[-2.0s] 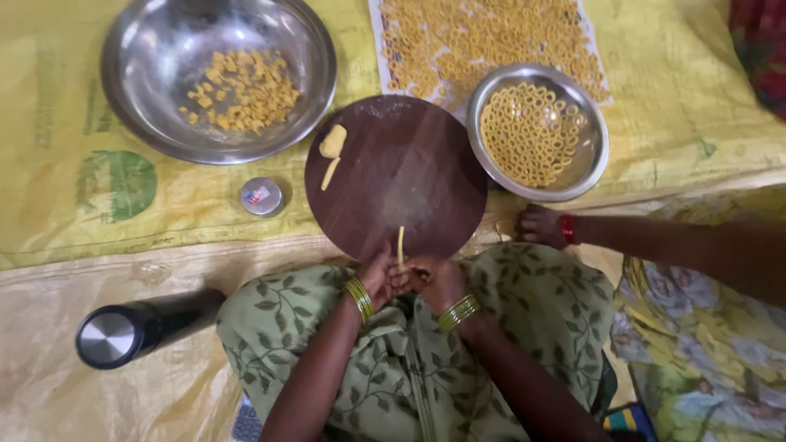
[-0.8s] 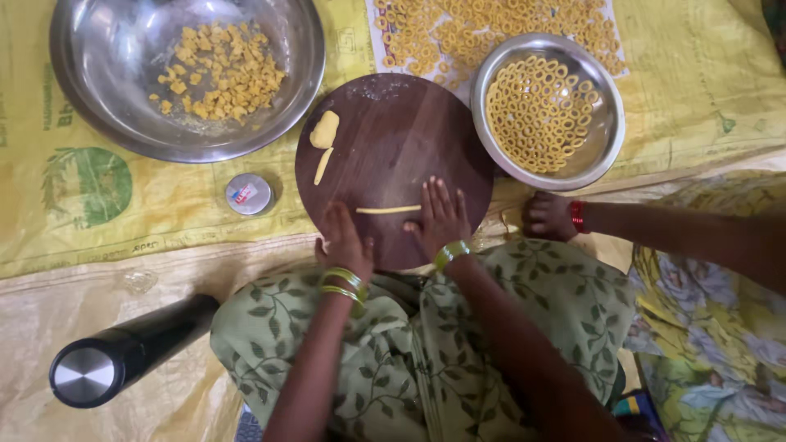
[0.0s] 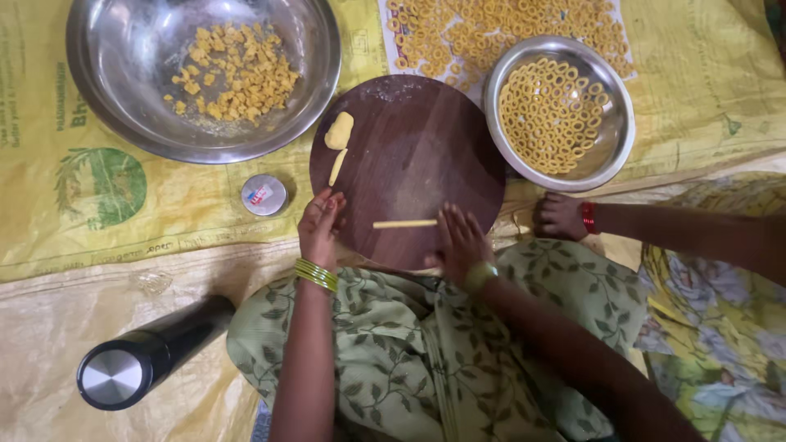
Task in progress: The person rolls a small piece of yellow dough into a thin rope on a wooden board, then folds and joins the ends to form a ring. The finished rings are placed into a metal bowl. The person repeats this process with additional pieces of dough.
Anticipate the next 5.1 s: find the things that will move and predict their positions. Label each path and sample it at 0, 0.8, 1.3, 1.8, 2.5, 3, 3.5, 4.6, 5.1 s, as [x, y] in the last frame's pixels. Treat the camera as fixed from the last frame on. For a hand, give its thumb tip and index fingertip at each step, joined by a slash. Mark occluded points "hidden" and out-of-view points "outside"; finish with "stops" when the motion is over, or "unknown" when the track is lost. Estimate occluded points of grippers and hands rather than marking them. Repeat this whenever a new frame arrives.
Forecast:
thin yellow dough rope: [410, 223] [411, 226] [415, 227] [418, 199] [416, 209] [419, 225] [420, 205] [425, 189] [422, 208]
left hand: [331, 202]/[328, 191] [227, 379]/outside [373, 245]/[340, 207] [359, 219]/[352, 203] [356, 220]/[353, 207] stops
right hand: [426, 256]/[443, 210] [434, 261]/[447, 217] [438, 269]/[450, 223] [431, 236]/[442, 190] [435, 253]/[438, 210] [451, 274]/[460, 228] [437, 239]/[440, 194] [452, 218]/[457, 172] [428, 259]/[432, 213]

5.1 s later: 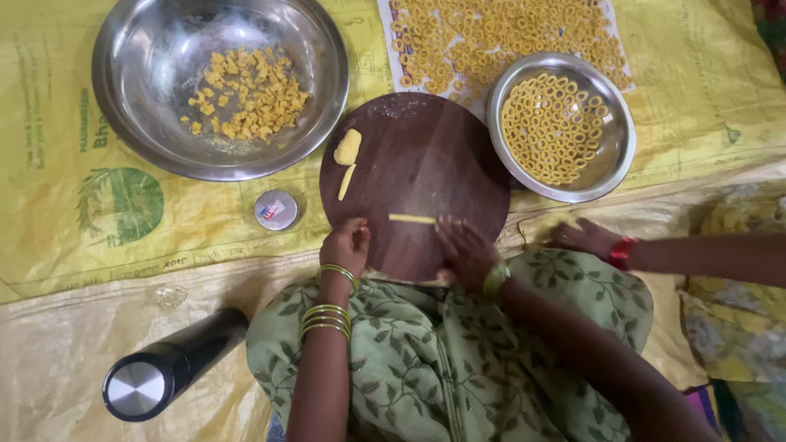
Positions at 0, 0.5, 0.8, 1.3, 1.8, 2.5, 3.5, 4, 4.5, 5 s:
thin yellow dough rope: [427, 220] [431, 196] [431, 226] [425, 217] [421, 191] [425, 197] [425, 221] [422, 227] [423, 206] [420, 203]
right hand: [435, 270]/[438, 224] [432, 227]/[443, 180] [434, 282]/[441, 232] [427, 268]/[432, 216] [412, 215]/[422, 169] [398, 229]/[405, 178] [394, 272]/[400, 220] [389, 285]/[393, 230] [381, 245]/[386, 196] [376, 236]/[380, 188]

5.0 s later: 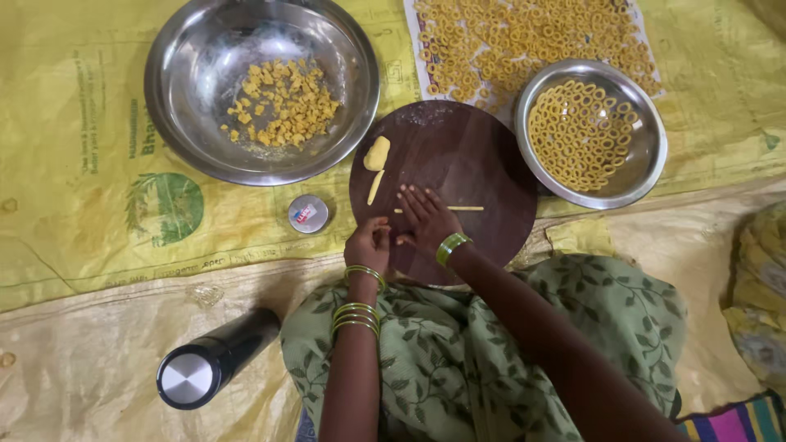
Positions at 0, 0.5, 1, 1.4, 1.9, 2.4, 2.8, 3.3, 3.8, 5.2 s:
thin yellow dough rope: [442, 209] [438, 218] [435, 237] [432, 233] [430, 205] [437, 248] [434, 212] [437, 245] [439, 215] [446, 225]
left hand: [384, 229]/[385, 218] [385, 229]/[385, 220] [377, 226]/[379, 214] [370, 226]/[371, 212] stops
right hand: [399, 241]/[403, 193] [396, 263]/[397, 218] [405, 304]/[397, 260] [429, 292]/[433, 249] [418, 225]/[426, 178] [445, 316]/[442, 269] [430, 234]/[436, 186] [484, 255]/[493, 212] [463, 232]/[471, 191] [405, 286]/[401, 234]

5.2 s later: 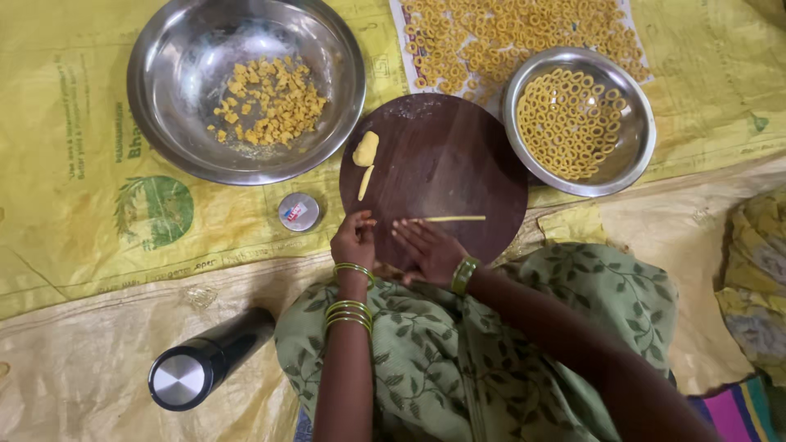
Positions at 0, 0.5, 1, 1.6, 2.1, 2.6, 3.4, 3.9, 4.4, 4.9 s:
thin yellow dough rope: [440, 219] [437, 198] [438, 222] [440, 231] [440, 210] [435, 198] [440, 204] [439, 199] [443, 219] [447, 221]
right hand: [401, 281]/[396, 230] [389, 241]/[388, 192] [417, 276]/[413, 226] [426, 287]/[419, 235] [430, 247]/[429, 199] [427, 220]/[432, 174] [452, 236]/[453, 189] [450, 224]/[456, 180] [467, 260]/[470, 216] [475, 266]/[480, 221]

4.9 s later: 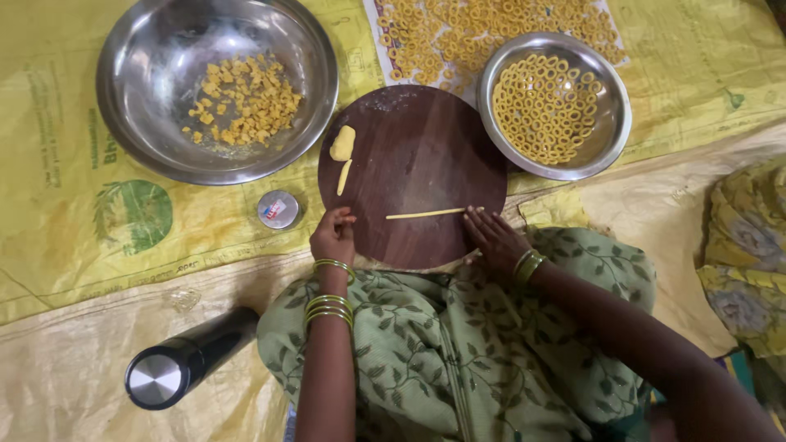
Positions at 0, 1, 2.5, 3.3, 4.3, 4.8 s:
thin yellow dough rope: [435, 212] [413, 169] [398, 226] [400, 225] [399, 228] [399, 217]
left hand: [347, 222]/[348, 209] [346, 221]/[346, 207] [404, 237]/[405, 235] [404, 243]/[375, 221] [398, 255]/[355, 225] [394, 255]/[348, 220]
right hand: [464, 256]/[467, 211] [425, 157]/[425, 144] [422, 239]/[419, 233] [415, 243]/[409, 237] [414, 252]/[406, 234] [408, 253]/[394, 245]

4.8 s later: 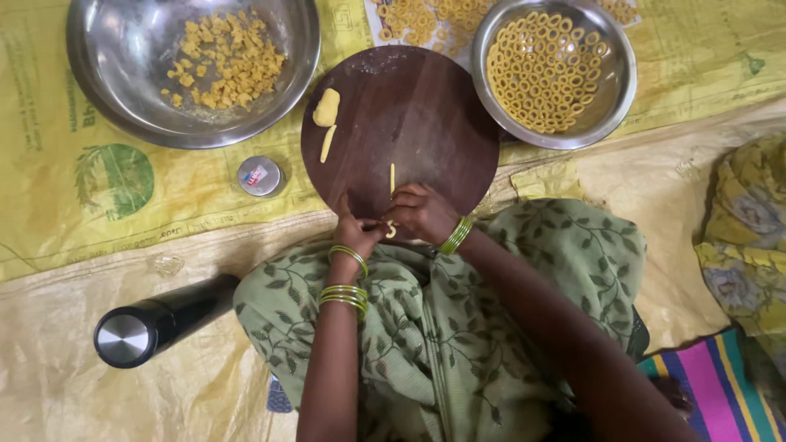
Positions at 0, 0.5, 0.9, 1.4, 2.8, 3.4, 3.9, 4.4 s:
thin yellow dough rope: [393, 189] [397, 176] [375, 189] stops
small yellow dough ring: [391, 230] [393, 219] [393, 215] [399, 220] [392, 219] [405, 220] stops
left hand: [388, 228]/[342, 192] [385, 215]/[350, 191] [384, 213]/[357, 196] [387, 219]/[361, 201] [387, 218]/[361, 191] [391, 220]/[365, 197] [392, 219]/[366, 197] [394, 218]/[371, 196]
right hand: [400, 226]/[386, 218] [413, 176]/[396, 161] [402, 218]/[399, 203] [407, 219]/[402, 210] [411, 213]/[411, 200] [409, 218]/[405, 207] stops

